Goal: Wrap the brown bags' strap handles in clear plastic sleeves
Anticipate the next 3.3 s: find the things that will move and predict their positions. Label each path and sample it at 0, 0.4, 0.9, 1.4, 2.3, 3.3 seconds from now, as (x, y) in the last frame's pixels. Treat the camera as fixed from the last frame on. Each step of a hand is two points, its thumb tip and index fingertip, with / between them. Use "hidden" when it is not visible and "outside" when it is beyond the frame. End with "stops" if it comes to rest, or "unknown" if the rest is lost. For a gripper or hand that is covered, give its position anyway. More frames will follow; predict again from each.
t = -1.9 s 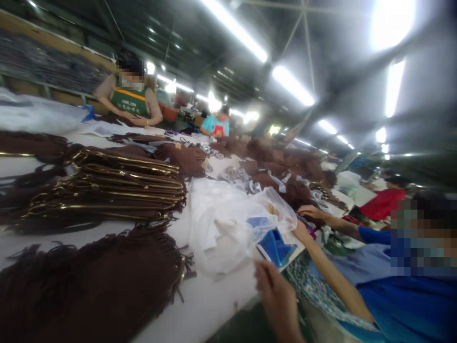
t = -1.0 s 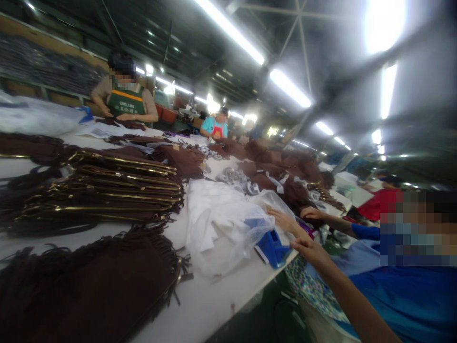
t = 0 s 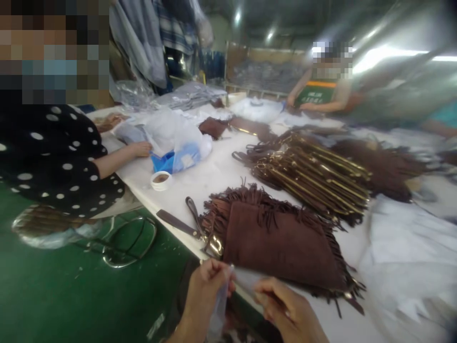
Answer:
clear plastic sleeve: (221, 303) (222, 295) (225, 292) (226, 287) (230, 293) (230, 290)

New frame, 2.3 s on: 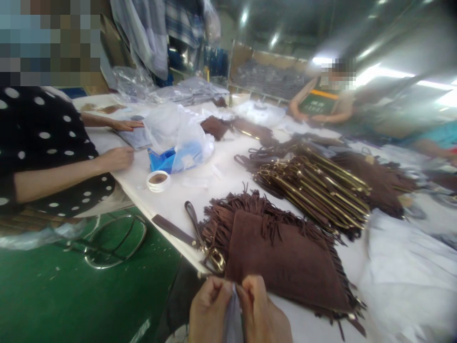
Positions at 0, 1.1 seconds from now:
right hand: (243, 286)/(243, 293) (227, 309)/(228, 291)

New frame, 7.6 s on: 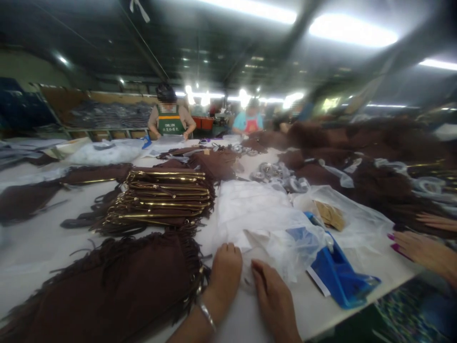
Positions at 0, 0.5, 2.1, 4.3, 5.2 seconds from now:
brown fringed bag with strap: (118, 291) (118, 291) (118, 291) (118, 291) (128, 290)
left hand: (233, 258)/(238, 255) (233, 251)/(232, 255) outside unknown
right hand: (258, 272)/(253, 263) (257, 272)/(252, 264) (233, 299)/(239, 261) outside outside

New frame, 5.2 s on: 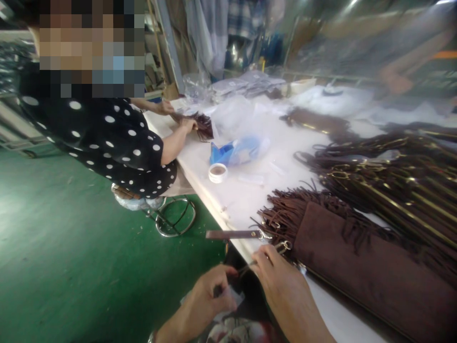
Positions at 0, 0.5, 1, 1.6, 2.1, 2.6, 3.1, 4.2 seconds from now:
clear plastic sleeve: (230, 301) (222, 310) (209, 314) (219, 306) (212, 297) (211, 302) (213, 301) (211, 296)
brown fringed bag with strap: (371, 270) (370, 269) (366, 267) (366, 269) (357, 266) stops
left hand: (237, 302)/(228, 300) (236, 313)/(228, 315) (213, 302)/(206, 314) (221, 304)/(211, 316) (210, 294)/(208, 303) (215, 298)/(211, 303) (211, 298)/(210, 304) (209, 293)/(208, 301)
right hand: (259, 263)/(254, 262) (242, 286)/(236, 281) (233, 308)/(230, 294) (236, 299)/(236, 303) (242, 285)/(240, 285) (238, 280)/(238, 283) (241, 284)/(242, 291) (227, 313)/(228, 313)

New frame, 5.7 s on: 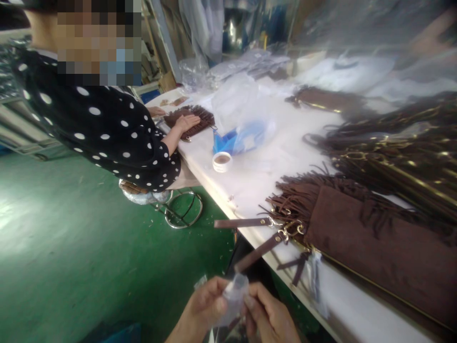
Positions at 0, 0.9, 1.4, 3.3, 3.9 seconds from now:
clear plastic sleeve: (233, 296) (217, 287) (221, 288) (242, 264) (266, 271)
brown fringed bag with strap: (378, 251) (365, 243) (367, 244) (415, 264) (415, 265)
left hand: (226, 301)/(235, 298) (218, 285)/(215, 294) (224, 285)/(221, 296) (239, 269)/(245, 267) (270, 258)/(275, 271)
right hand: (245, 293)/(244, 314) (243, 259)/(239, 261) (243, 263)/(240, 261) (287, 288)/(287, 277) (299, 253)/(291, 253)

